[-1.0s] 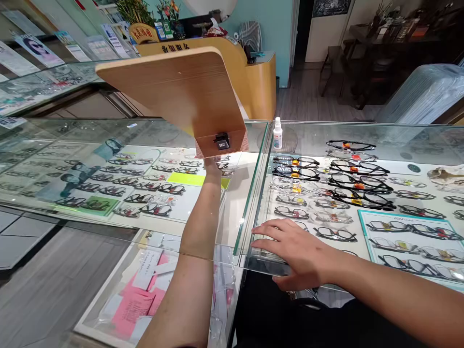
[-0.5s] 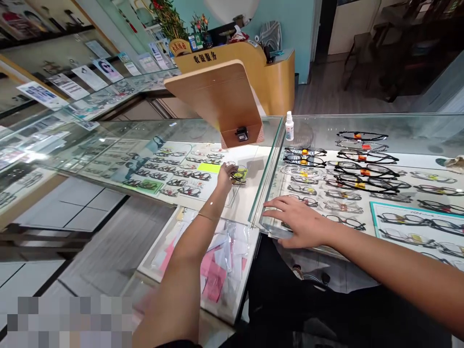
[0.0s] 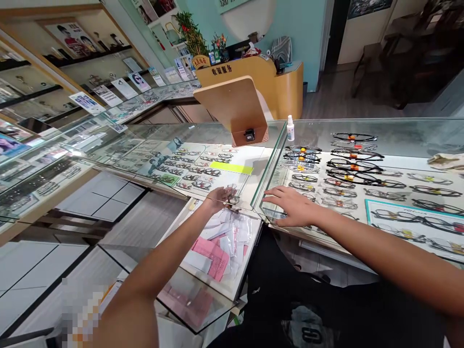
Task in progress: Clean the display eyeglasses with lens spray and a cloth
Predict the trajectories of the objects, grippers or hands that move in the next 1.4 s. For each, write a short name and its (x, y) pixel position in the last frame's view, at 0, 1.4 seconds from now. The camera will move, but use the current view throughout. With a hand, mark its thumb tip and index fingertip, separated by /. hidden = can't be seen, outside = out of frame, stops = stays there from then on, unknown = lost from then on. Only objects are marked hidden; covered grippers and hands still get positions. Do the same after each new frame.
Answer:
small white lens spray bottle: (291, 129) (296, 118)
dark-framed eyeglasses: (231, 201) (126, 280)
left hand: (227, 188)/(233, 187) (83, 263)/(121, 216)
right hand: (277, 222)/(263, 202) (291, 119)/(297, 118)

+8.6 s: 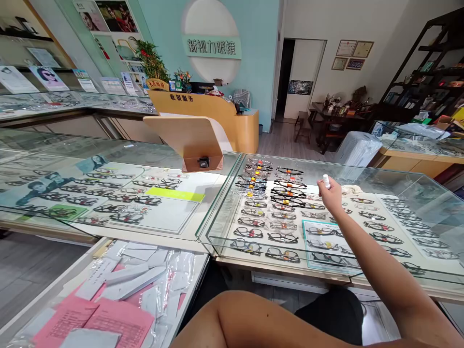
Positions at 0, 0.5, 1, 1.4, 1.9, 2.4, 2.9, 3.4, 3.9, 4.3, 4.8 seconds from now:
black round eyeglasses with yellow tag: (287, 201) (287, 201) (287, 201) (287, 201) (289, 201) (282, 177) (283, 180) (289, 186) (283, 176) stops
small white lens spray bottle: (327, 184) (328, 182) (331, 183) (331, 183) (330, 181) (324, 177) (294, 181) (285, 177) (271, 169) stops
right hand: (319, 182)/(320, 188) (320, 181)/(321, 186) (321, 179)/(325, 187) (317, 179)/(326, 189) (317, 178)/(324, 188) (313, 173)/(318, 183) (293, 176)/(289, 180) (290, 177)/(286, 182) (284, 182)/(285, 186) (286, 181)/(288, 187) (289, 178)/(290, 185)

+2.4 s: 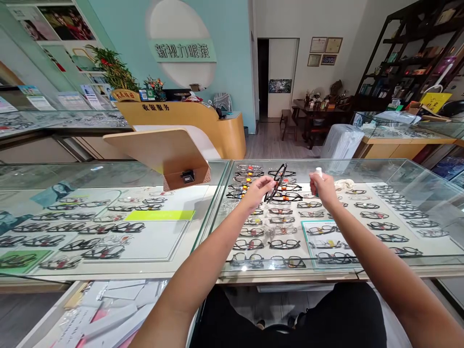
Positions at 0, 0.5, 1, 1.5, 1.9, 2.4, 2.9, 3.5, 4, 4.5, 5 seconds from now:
black round eyeglasses with yellow tag: (276, 183) (277, 187) (285, 192) (277, 182) (278, 181) (279, 180) (277, 180) (280, 182) (272, 179) (278, 180) (289, 178)
small white lens spray bottle: (318, 176) (289, 186) (280, 182) (264, 176) (265, 176) (264, 177) (262, 177) (266, 178) (258, 175) (264, 178) (268, 181)
left hand: (278, 181)/(273, 185) (276, 187)/(278, 188) (285, 194)/(279, 197) (281, 185)/(271, 187) (283, 187)/(273, 186) (283, 188)/(274, 185) (277, 184)/(272, 186) (281, 188)/(277, 190) (272, 179)/(269, 181) (280, 183)/(275, 185) (280, 185)/(279, 176)
right hand: (307, 173)/(314, 183) (287, 181)/(284, 184) (284, 183)/(280, 187) (279, 189)/(281, 192) (281, 187)/(283, 192) (284, 184)/(285, 191) (307, 169)/(306, 170) (286, 183)/(301, 168) (293, 185)/(298, 169) (276, 194)/(277, 182) (282, 188)/(278, 181)

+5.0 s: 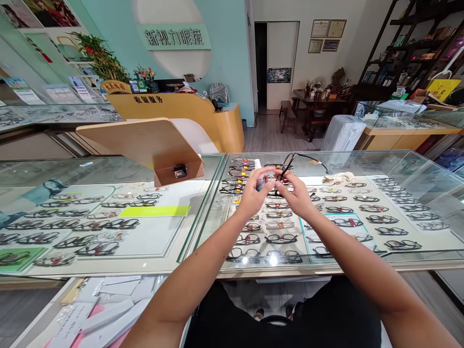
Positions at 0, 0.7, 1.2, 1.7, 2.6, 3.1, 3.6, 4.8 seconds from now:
black round eyeglasses with yellow tag: (283, 172) (284, 173) (273, 183) (286, 169) (296, 164) (299, 163) hidden (320, 150)
small white lens spray bottle: (260, 176) (246, 177) (258, 183) (258, 182) (201, 170) (195, 173) (199, 178) (199, 178)
beige cleaning cloth: (339, 178) (339, 178) (339, 178) (339, 178) (339, 178) (339, 178) (339, 178) (283, 205)
left hand: (273, 180)/(273, 170) (236, 155)/(250, 187) (265, 173)/(260, 189) (261, 171)/(262, 191) (208, 165)/(206, 168) (204, 171)/(190, 168) (293, 179)/(294, 179) (273, 176)/(271, 183)
right hand: (275, 183)/(272, 176) (282, 177)/(273, 176) (274, 191)/(262, 193) (287, 174)/(274, 172) (296, 167)/(286, 164) (299, 164)/(290, 162) unknown

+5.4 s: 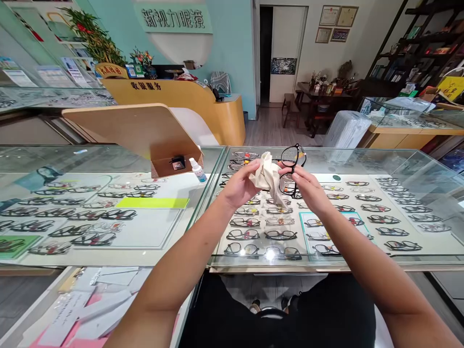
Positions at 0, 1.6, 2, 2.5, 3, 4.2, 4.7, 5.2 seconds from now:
black round eyeglasses with yellow tag: (291, 170) (291, 169) (305, 162) (292, 169) (294, 168) (285, 171) stops
beige cleaning cloth: (268, 178) hidden (279, 186) (278, 201) (280, 198) (286, 204) (280, 201) (284, 200)
right hand: (291, 174)/(279, 174) (289, 177)/(283, 183) (303, 168)/(292, 161) (292, 178)/(279, 174) (296, 176)/(283, 174) (288, 180)/(273, 180) (282, 190)/(279, 199) (282, 184)/(271, 181)

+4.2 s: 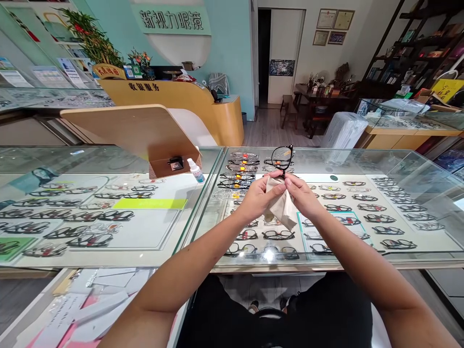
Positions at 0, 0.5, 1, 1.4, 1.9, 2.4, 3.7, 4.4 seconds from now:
beige cleaning cloth: (281, 203) (275, 200) (280, 199) (276, 200) (277, 198) (277, 202) (273, 204) (261, 196)
left hand: (289, 186)/(284, 180) (281, 176)/(278, 185) (284, 180)/(279, 182) (283, 177)/(272, 188) (290, 186)/(285, 181) (279, 176)/(284, 182) (284, 180)/(283, 179) (264, 161)/(272, 171)
right hand: (284, 180)/(270, 180) (277, 189)/(276, 198) (278, 184)/(268, 180) (277, 187)/(281, 199) (286, 174)/(276, 179) (283, 178)/(284, 192) (283, 179)/(284, 192) (281, 184)/(273, 185)

